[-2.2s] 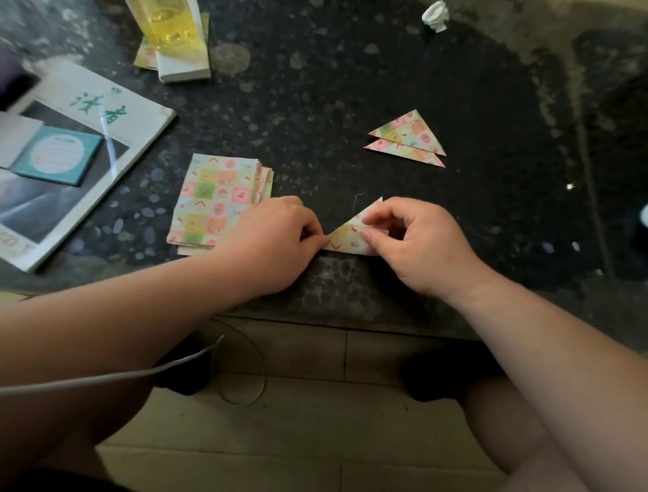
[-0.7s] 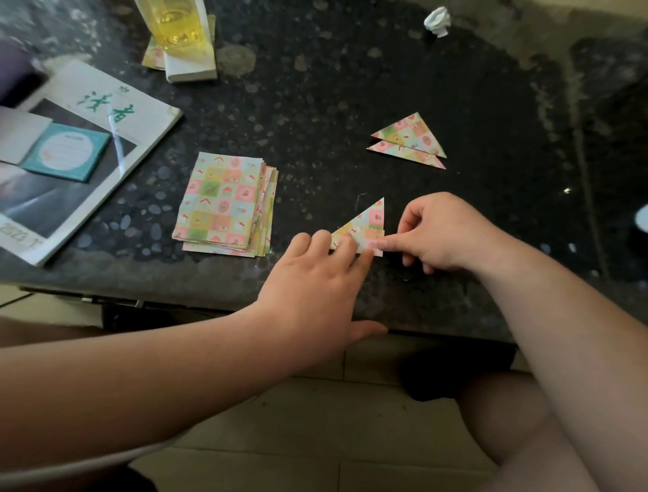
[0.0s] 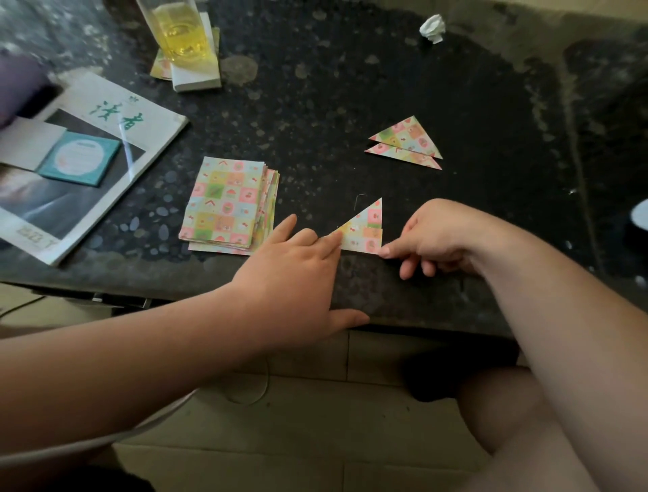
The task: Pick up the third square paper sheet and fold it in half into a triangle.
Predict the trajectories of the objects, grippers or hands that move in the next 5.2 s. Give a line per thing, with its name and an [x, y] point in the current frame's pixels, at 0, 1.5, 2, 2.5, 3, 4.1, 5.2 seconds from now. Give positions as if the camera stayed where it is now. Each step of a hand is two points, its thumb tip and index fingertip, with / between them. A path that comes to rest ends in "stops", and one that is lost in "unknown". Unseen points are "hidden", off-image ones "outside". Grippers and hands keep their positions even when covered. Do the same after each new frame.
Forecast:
patterned origami paper sheet: [363, 231] [359, 187] [359, 166] [351, 122] [341, 162] [348, 139] [363, 148]
left hand: [371, 315]/[347, 233] [332, 178]/[299, 213] [330, 185]/[336, 154] [330, 116]/[337, 151] [321, 167]/[325, 144] [330, 166]/[331, 157] [311, 151]/[325, 152]
right hand: [376, 250]/[393, 264] [371, 178]/[394, 138] [352, 181]/[357, 133] [348, 148]/[348, 134] [357, 175]/[354, 159] [357, 159]/[356, 164] [365, 160]/[373, 142]

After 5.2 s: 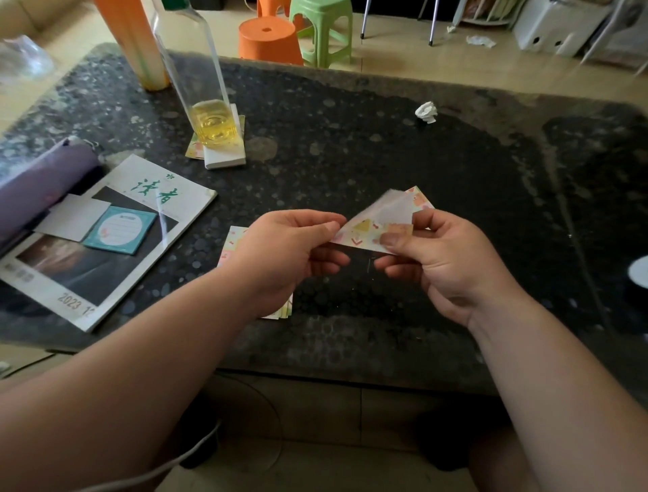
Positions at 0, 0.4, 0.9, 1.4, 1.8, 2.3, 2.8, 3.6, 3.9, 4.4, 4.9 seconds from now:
patterned origami paper sheet: [378, 225] [377, 225] [369, 299] [371, 315] [374, 314] [376, 311] [369, 296] [361, 298] stops
left hand: [332, 228]/[344, 228] [344, 241]/[348, 238] [342, 281]/[348, 285] [333, 306]/[347, 305] [358, 361]/[349, 319] [373, 387]/[372, 332] [337, 296]/[340, 275] [347, 305]/[340, 308] [340, 301]/[337, 311] [340, 303]/[333, 307] [336, 304]/[332, 305]
right hand: [380, 236]/[386, 220] [379, 236]/[386, 222] [385, 290]/[392, 245] [395, 302]/[381, 296] [399, 312]/[385, 304] [405, 304]/[390, 295] [393, 299]/[403, 280] [370, 316]/[380, 306] [366, 311]/[376, 302] [373, 325]/[378, 301] [374, 320]/[378, 299]

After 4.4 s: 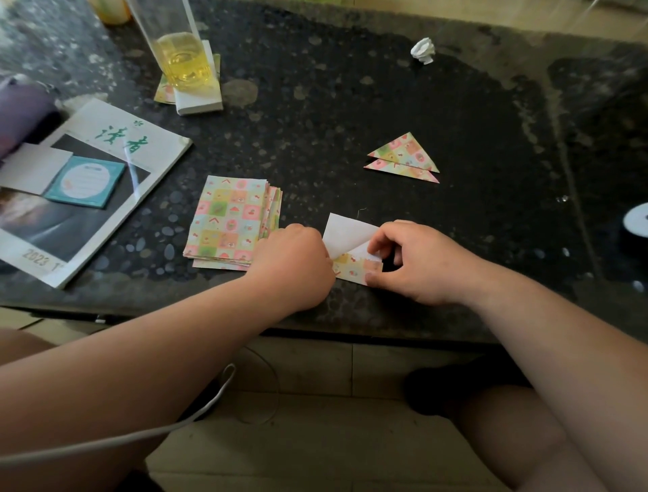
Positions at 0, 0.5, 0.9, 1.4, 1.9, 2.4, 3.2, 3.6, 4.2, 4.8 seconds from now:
left hand: [327, 256]/[320, 261] [323, 257]/[319, 258] [322, 258]/[320, 256] [352, 313]/[358, 277] [405, 351]/[376, 263] [403, 357]/[381, 267] [400, 352]/[370, 264] [418, 347]/[372, 259] [399, 343]/[368, 262] [390, 340]/[356, 264]
right hand: [361, 277]/[366, 252] [362, 272]/[366, 250] [362, 270]/[366, 250] [363, 272]/[368, 252] [363, 271]/[366, 248] [362, 271]/[365, 248] [380, 257]/[375, 250] [369, 255]/[373, 248] [354, 259]/[349, 249] [354, 270]/[327, 255]

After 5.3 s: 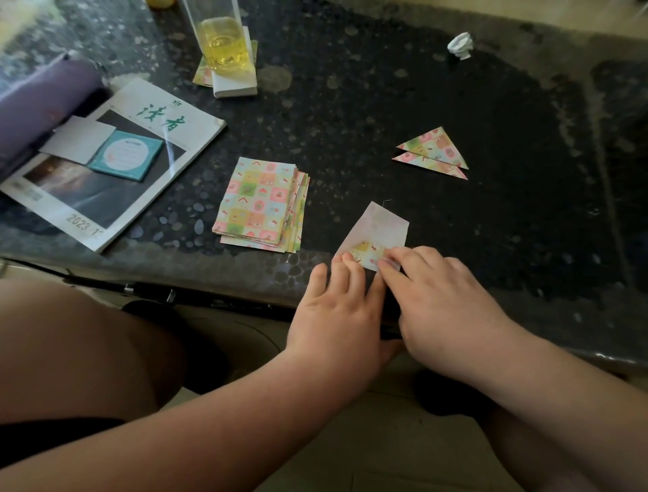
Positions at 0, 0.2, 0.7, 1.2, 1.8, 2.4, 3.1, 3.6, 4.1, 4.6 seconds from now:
patterned origami paper sheet: [374, 236] [373, 235] [377, 233] [376, 232] [377, 234] [377, 232] [376, 234] [377, 232] [387, 248] [389, 251]
left hand: [408, 324]/[381, 252] [400, 324]/[364, 255] [407, 329]/[390, 251] [383, 338]/[369, 245] [372, 345]/[359, 301] [371, 321]/[369, 280] [335, 337]/[335, 299] [360, 242]/[342, 232] [343, 255]/[357, 251] [349, 260]/[364, 253]
right hand: [396, 301]/[379, 251] [395, 301]/[382, 243] [390, 311]/[372, 240] [398, 313]/[372, 240] [377, 310]/[352, 247] [377, 311]/[360, 251] [390, 314]/[360, 246] [396, 317]/[361, 244] [424, 309]/[376, 251] [447, 297]/[405, 287]

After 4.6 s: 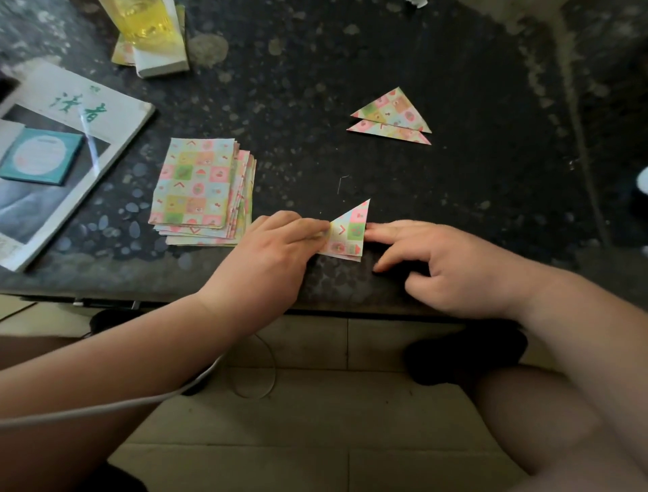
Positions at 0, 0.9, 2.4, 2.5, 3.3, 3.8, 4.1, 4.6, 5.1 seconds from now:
left hand: [303, 249]/[322, 238] [326, 246]/[342, 239] [330, 297]/[334, 250] [334, 302]/[335, 246] [351, 301]/[350, 223] [351, 302]/[349, 229] [348, 306]/[343, 234] [353, 299]/[345, 234] [331, 243]/[325, 248]
right hand: [413, 277]/[368, 271] [351, 227]/[363, 201] [353, 237]/[358, 192] [355, 239]/[358, 192] [358, 240]/[329, 211] [354, 238]/[322, 212] [395, 235]/[361, 190] [378, 204]/[374, 177] [338, 229]/[345, 221]

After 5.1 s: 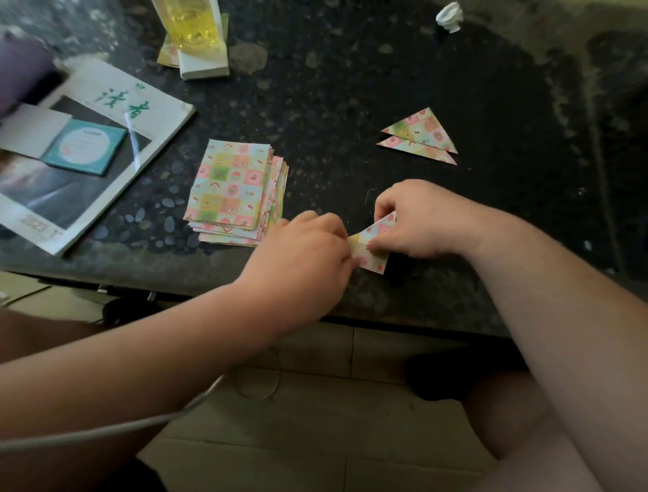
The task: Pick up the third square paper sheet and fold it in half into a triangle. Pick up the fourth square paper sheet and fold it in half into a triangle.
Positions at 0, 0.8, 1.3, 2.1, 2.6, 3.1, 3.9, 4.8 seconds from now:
patterned origami paper sheet: [371, 246] [369, 189] [370, 178] [366, 185] [373, 212] [373, 211] [363, 180] [420, 111]
left hand: [360, 252]/[351, 256] [361, 199]/[359, 212] [360, 178]/[363, 201] [353, 167]/[361, 164] [364, 176]/[370, 201] [341, 151]/[344, 182] [326, 146]/[323, 131] [220, 169]/[213, 153]
right hand: [364, 239]/[371, 232] [389, 200]/[396, 224] [405, 187]/[408, 217] [398, 179]/[399, 162] [393, 185]/[393, 162] [375, 190]/[374, 204] [383, 179]/[378, 177] [471, 134]/[474, 148]

